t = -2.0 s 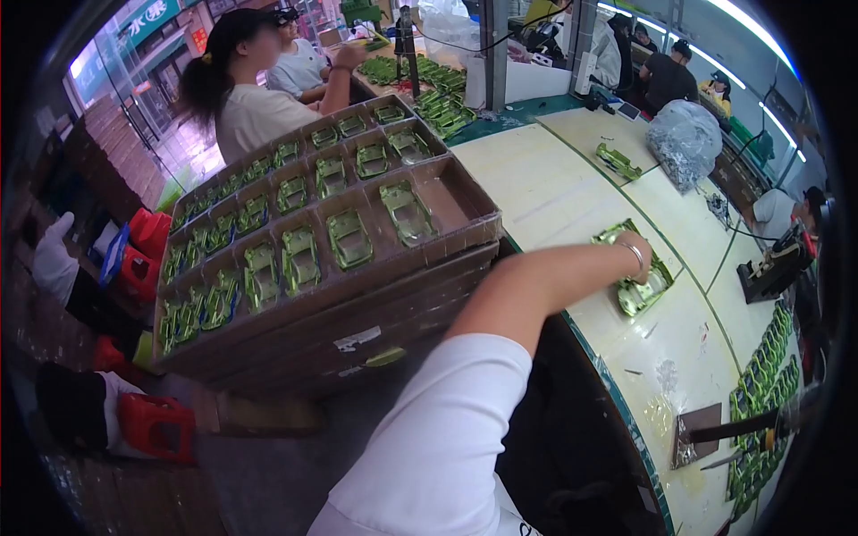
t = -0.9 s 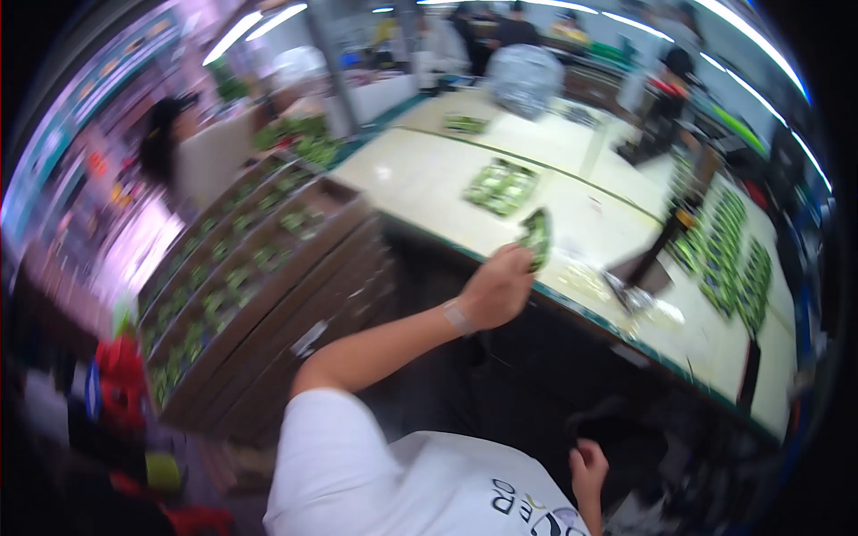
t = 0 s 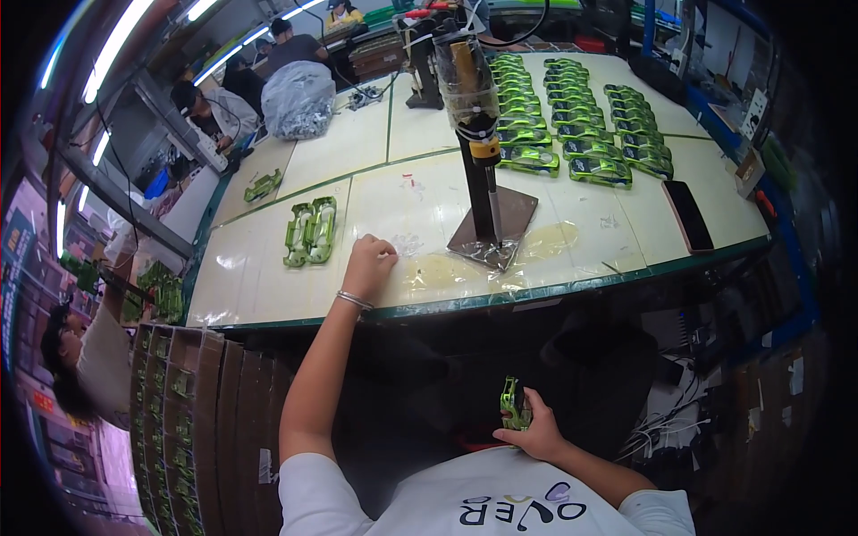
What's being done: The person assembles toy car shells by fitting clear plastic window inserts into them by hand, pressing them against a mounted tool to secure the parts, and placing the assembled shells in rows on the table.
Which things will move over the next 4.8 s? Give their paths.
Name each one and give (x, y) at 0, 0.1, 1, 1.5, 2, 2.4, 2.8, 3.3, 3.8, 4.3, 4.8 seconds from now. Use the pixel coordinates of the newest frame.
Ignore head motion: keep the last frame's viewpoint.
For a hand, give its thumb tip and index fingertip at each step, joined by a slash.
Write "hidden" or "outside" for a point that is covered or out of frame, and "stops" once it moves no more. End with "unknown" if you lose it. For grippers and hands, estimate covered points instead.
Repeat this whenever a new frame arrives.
green toy car shell: (513, 403) (512, 403) (509, 365) (505, 363) (505, 364) (501, 367) (496, 387) (483, 397) (491, 390) (496, 391) (500, 393)
left hand: (392, 256)/(390, 254) (394, 257)/(392, 257) (447, 352)/(453, 332) (482, 381)/(480, 357) (484, 383)/(487, 357) (485, 381)/(488, 358) (452, 364)/(473, 355) (447, 375)/(465, 369) (460, 371)/(478, 363) (471, 371)/(489, 364) (481, 386)/(495, 372)
right hand: (495, 434)/(511, 394) (495, 433)/(511, 394) (499, 398)/(516, 347) (499, 396)/(515, 339) (502, 394)/(514, 344) (499, 397)/(513, 352) (551, 299)/(557, 279) (586, 195)/(590, 200) (582, 276)/(576, 270) (544, 353)/(537, 347) (523, 362)/(518, 353)

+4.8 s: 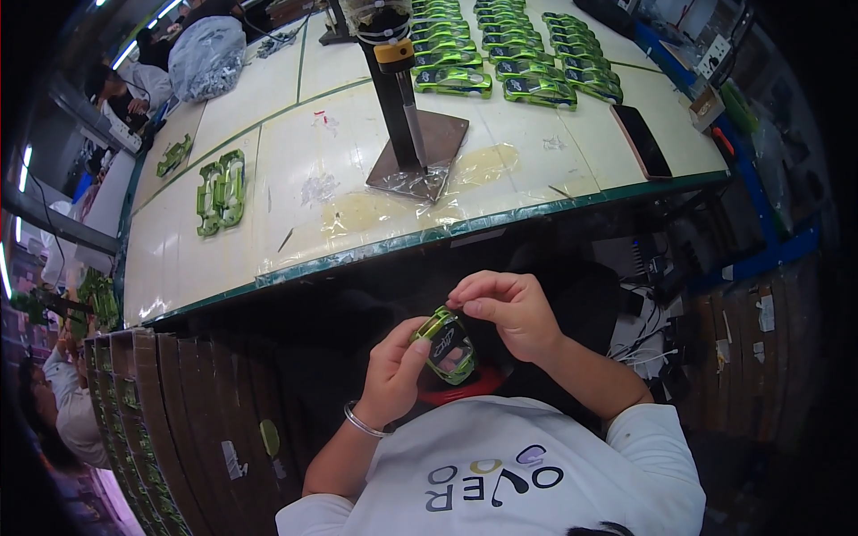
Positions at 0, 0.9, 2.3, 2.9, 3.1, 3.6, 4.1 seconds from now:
green toy car shell: (448, 346) (449, 341) (463, 327) (472, 289) (461, 260) (449, 218) (450, 213)
left hand: (424, 341)/(438, 322) (440, 347)/(447, 322) (449, 366)/(438, 281) (481, 338)/(436, 236) (461, 288)/(432, 218) (437, 232)/(420, 176) (431, 218)/(426, 173)
right hand: (469, 308)/(461, 297) (467, 321)/(464, 315) (456, 372)/(454, 318) (488, 260)/(459, 230) (476, 230)/(454, 206) (468, 178)/(449, 161) (478, 176)/(433, 175)

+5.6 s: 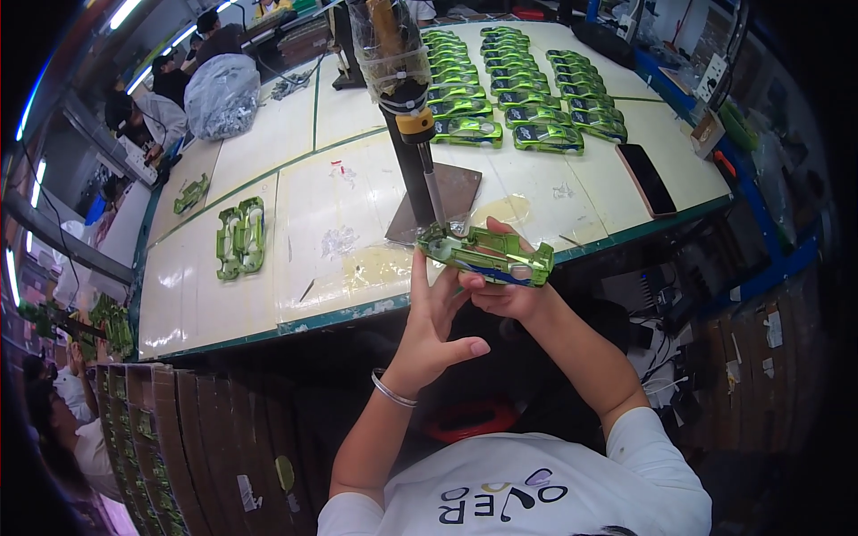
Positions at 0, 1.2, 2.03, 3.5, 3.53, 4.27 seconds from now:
green toy car shell: (485, 255) (489, 241) (520, 170) hidden hidden hidden
green toy car shell: (252, 234) (252, 234) (252, 234) (252, 234) (252, 234) (249, 256)
left hand: (491, 344)/(422, 246) (498, 339)/(426, 242) (443, 375)/(449, 355) (294, 256)/(280, 247) (293, 258)/(279, 249) (269, 274)/(259, 269)
right hand: (491, 221)/(460, 235) (492, 206)/(452, 234) (518, 151)/(509, 143) outside outside outside

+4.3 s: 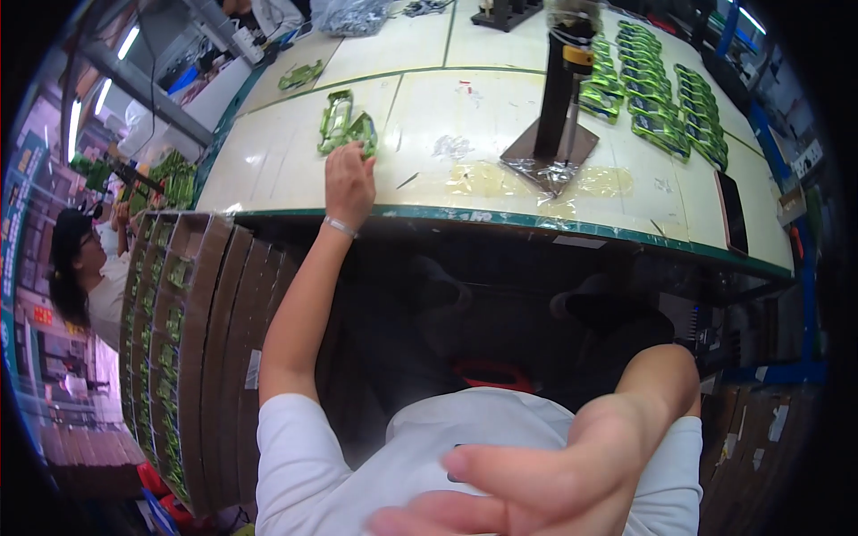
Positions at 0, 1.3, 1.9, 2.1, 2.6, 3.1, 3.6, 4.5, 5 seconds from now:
green toy car shell: (361, 135) (543, 313) (564, 277) (567, 282) (570, 281) (533, 288) (527, 317) (512, 328) (511, 331)
left hand: (374, 159)/(366, 150) (427, 167)/(421, 168) (524, 290)/(535, 260) (529, 296)/(544, 267) (530, 303)/(553, 277) (493, 275)/(512, 268) (481, 287)/(503, 293) (480, 300)/(499, 306) (478, 303)/(499, 310)
right hand: outside/(419, 535) (520, 346)/(543, 299) (538, 314)/(569, 252) (539, 321)/(569, 257) (544, 317)/(575, 256) (517, 316)/(544, 264) (648, 192)/(650, 197) (647, 195)/(646, 201) (649, 204)/(649, 207)

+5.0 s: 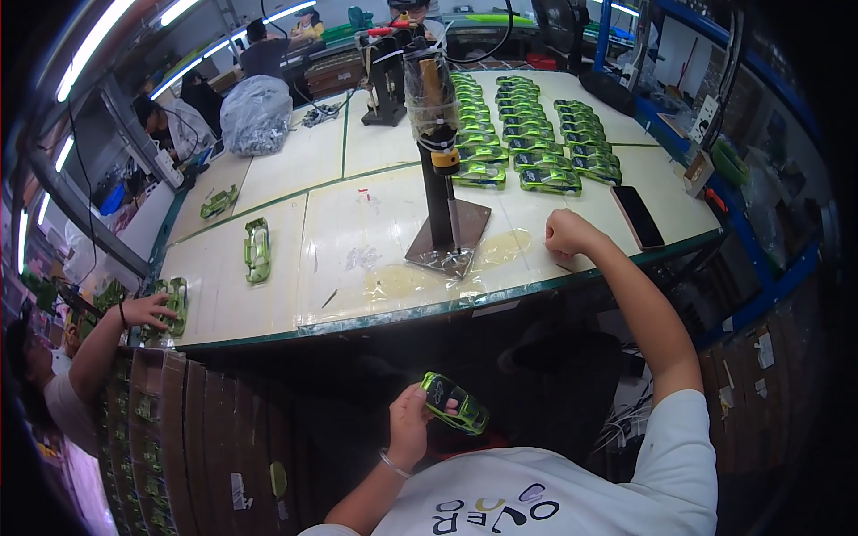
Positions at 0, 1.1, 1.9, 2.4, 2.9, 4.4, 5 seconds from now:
green toy car shell: (454, 403) (460, 397) (469, 381) (462, 369) (464, 362) (474, 299) (469, 285)
left hand: (419, 388)/(440, 388) (428, 383)/(446, 380) (452, 374)/(463, 363) (444, 368)/(456, 354) (440, 360)/(458, 342) (466, 309)/(457, 269) (450, 288)/(450, 251)
right hand: (555, 245)/(556, 248) (556, 256)/(558, 258) (485, 358)/(486, 354) (464, 396)/(471, 348) (457, 390)/(467, 334) (482, 266)/(469, 261) (482, 248)/(470, 247)

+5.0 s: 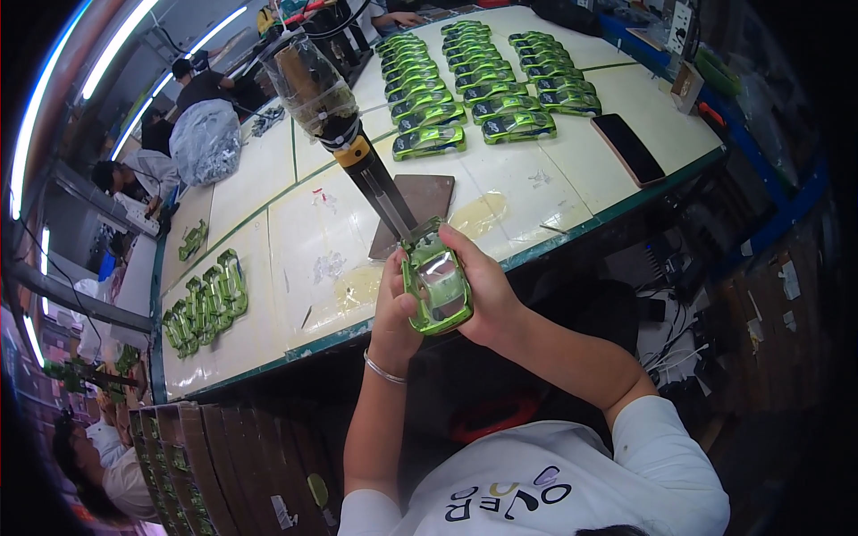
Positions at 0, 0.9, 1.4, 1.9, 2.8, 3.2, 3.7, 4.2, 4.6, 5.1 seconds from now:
green toy car shell: (436, 279) (447, 274) (443, 278) (443, 268) (439, 267) (449, 276) (542, 140) (506, 128) stops
green toy car shell: (233, 283) (233, 283) (233, 283) (233, 283) (233, 283) (233, 283) (233, 283) (233, 283) (233, 283) (252, 310)
left hand: (406, 296)/(411, 241) (432, 281)/(421, 242) (442, 291)/(419, 251) (440, 324)/(403, 263) (458, 351)/(403, 263) (455, 351)/(414, 270) (434, 368)/(436, 337) (391, 373)/(396, 357) (294, 322)/(285, 312) (282, 331)/(277, 330)
right hand: (441, 234)/(429, 233) (471, 225)/(425, 247) (462, 237)/(440, 249) (461, 223)/(430, 257) (468, 219)/(425, 254) (476, 228)/(434, 262) (537, 152)/(531, 126) (512, 148)/(495, 123) (528, 135)/(521, 111) (504, 345)/(495, 329)

